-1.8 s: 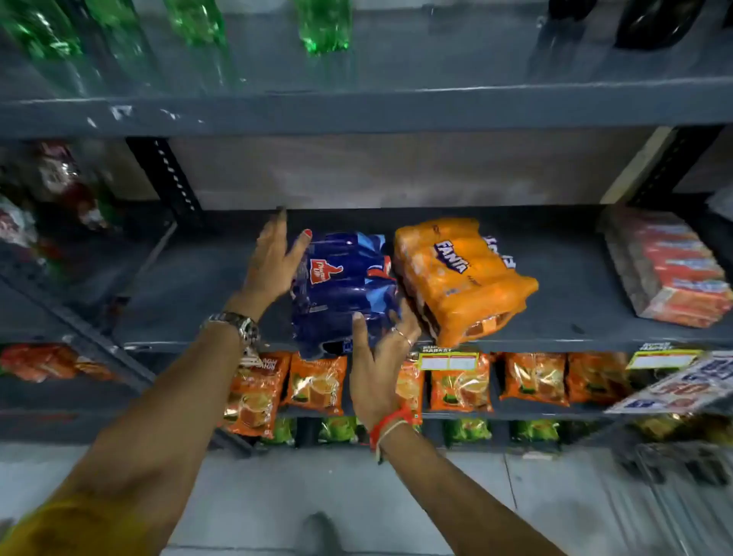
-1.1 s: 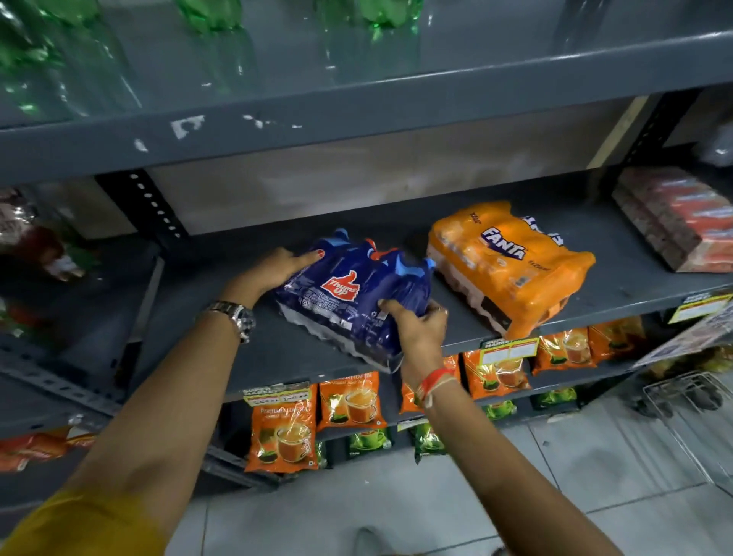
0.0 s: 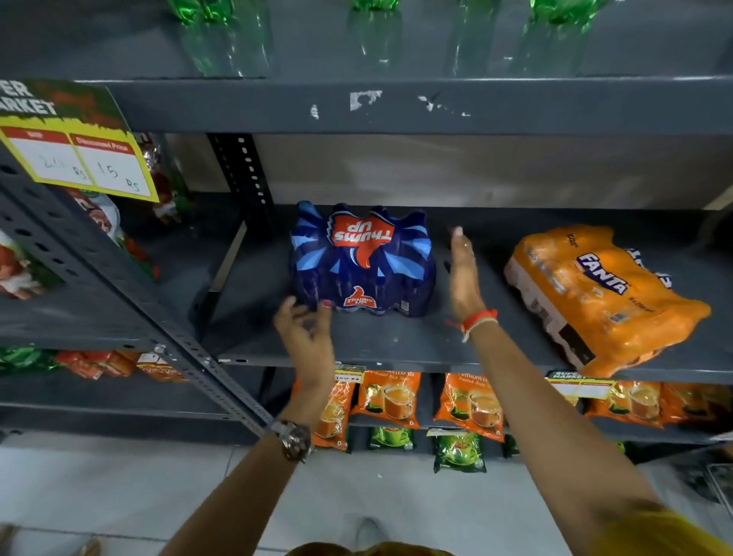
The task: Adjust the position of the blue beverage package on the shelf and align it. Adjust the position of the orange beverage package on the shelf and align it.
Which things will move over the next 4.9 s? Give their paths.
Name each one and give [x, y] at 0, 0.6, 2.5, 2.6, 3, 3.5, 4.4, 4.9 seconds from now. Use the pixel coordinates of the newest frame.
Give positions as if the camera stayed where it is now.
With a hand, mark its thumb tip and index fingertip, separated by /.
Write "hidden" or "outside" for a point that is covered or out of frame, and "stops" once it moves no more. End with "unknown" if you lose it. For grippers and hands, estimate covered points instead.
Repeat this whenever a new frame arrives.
blue Thums Up bottle pack: [362, 259] [354, 256] [379, 280] stops
orange Fanta bottle pack: [602, 297] [602, 297] [593, 298] [589, 297] [583, 284] [570, 265] [581, 269] [552, 270]
left hand: [326, 306]/[295, 294] [313, 244]/[324, 244] [570, 243]/[559, 238] [585, 229]/[561, 231] [576, 251]/[536, 263] [574, 292]/[539, 264] [666, 299]/[594, 264] [544, 285]/[528, 280]
right hand: [453, 231]/[451, 227] [355, 299]/[361, 298] unknown

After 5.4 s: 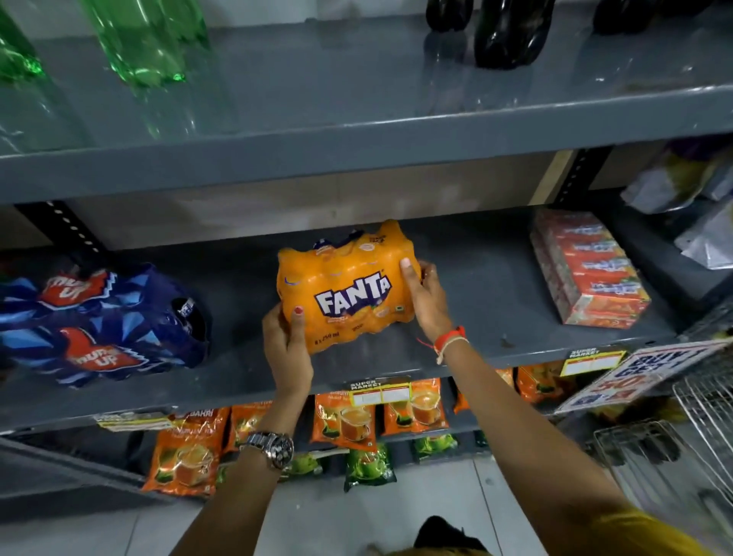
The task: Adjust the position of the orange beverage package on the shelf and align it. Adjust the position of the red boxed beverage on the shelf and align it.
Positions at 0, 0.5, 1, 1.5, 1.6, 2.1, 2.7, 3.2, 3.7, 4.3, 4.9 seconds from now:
red shrink-wrapped juice carton pack: [588, 268] [588, 268] [585, 269] [550, 258] [539, 256] [526, 254] [513, 269] [526, 269] [546, 273] [541, 274] [559, 295]
left hand: [297, 306]/[289, 302] [331, 310]/[295, 291] [522, 279]/[511, 261] [535, 233]/[533, 235] [528, 219]/[517, 231] [521, 242]/[507, 247] [506, 301]/[492, 285] [567, 296]/[525, 277] [557, 263]/[548, 263] [573, 291]/[559, 289] [534, 294]/[557, 306]
right hand: [402, 259]/[404, 262] [468, 289]/[476, 280] [619, 307]/[628, 328] [627, 265]/[641, 271] [633, 259]/[646, 261] [622, 245]/[610, 253] [618, 272]/[610, 251] [629, 251]/[642, 242] [607, 323]/[596, 315] [605, 230]/[602, 224] [661, 281]/[674, 272]

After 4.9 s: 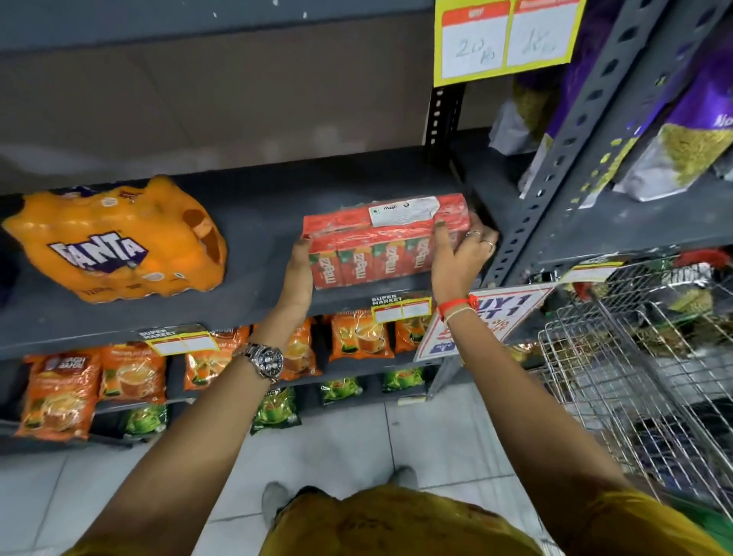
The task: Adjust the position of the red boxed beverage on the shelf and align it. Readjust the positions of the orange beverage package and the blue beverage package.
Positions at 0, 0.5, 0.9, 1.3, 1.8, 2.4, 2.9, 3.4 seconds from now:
orange Fanta bottle pack: [119, 241] [119, 241] [119, 241] [127, 241] [136, 252] [115, 263] [107, 263] [107, 263]
red shrink-wrapped juice carton pack: [386, 241] [387, 246] [402, 245] [402, 245] [402, 245] [402, 245] [402, 245] hidden
left hand: [310, 237]/[333, 250] [306, 242]/[332, 256] [202, 274]/[213, 261] [11, 260]/[30, 262] [33, 270]/[55, 267] [8, 289]/[27, 278] outside outside
right hand: [441, 222]/[467, 213] [441, 228]/[465, 221] [372, 317]/[386, 311] [142, 225]/[181, 228] [165, 243]/[191, 240] [166, 287]/[208, 274] outside outside

